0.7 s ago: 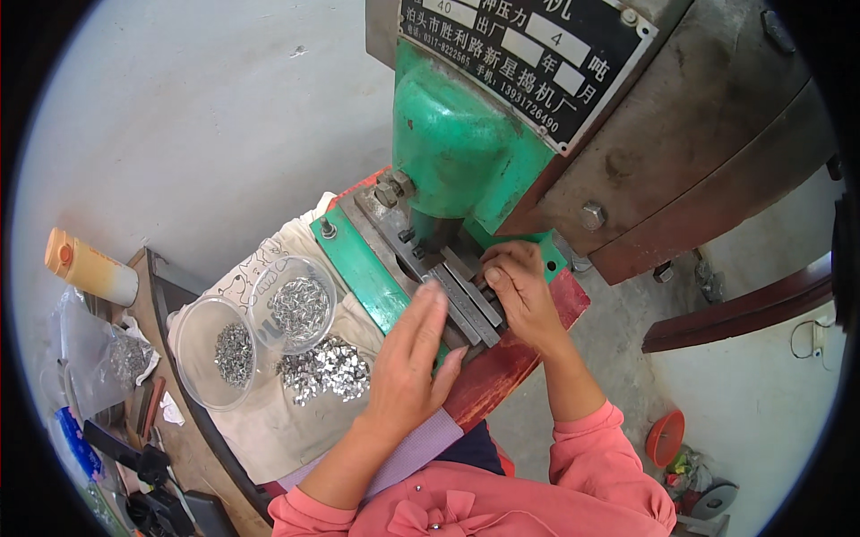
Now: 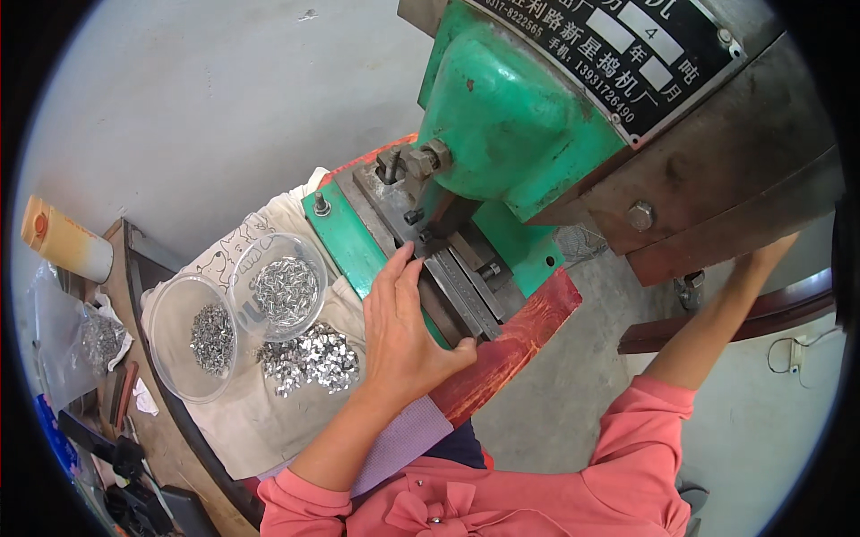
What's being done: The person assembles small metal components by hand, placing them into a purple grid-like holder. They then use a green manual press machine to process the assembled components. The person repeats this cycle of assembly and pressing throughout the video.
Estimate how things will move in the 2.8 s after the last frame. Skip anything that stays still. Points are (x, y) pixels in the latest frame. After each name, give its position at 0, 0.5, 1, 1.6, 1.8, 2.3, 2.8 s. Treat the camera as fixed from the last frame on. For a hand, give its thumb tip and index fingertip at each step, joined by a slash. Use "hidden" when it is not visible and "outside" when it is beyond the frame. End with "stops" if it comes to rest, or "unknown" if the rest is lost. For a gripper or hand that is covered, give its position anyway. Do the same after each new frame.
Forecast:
steel sliding die fixture: (456, 293) (443, 251) (435, 249) (436, 251) (437, 253) (452, 279) (448, 295)
left hand: (457, 336)/(418, 258) (445, 282)/(407, 206) (442, 276)/(398, 202) (442, 273)/(397, 201) (443, 275)/(399, 200) (448, 310)/(411, 236) (451, 335)/(414, 261)

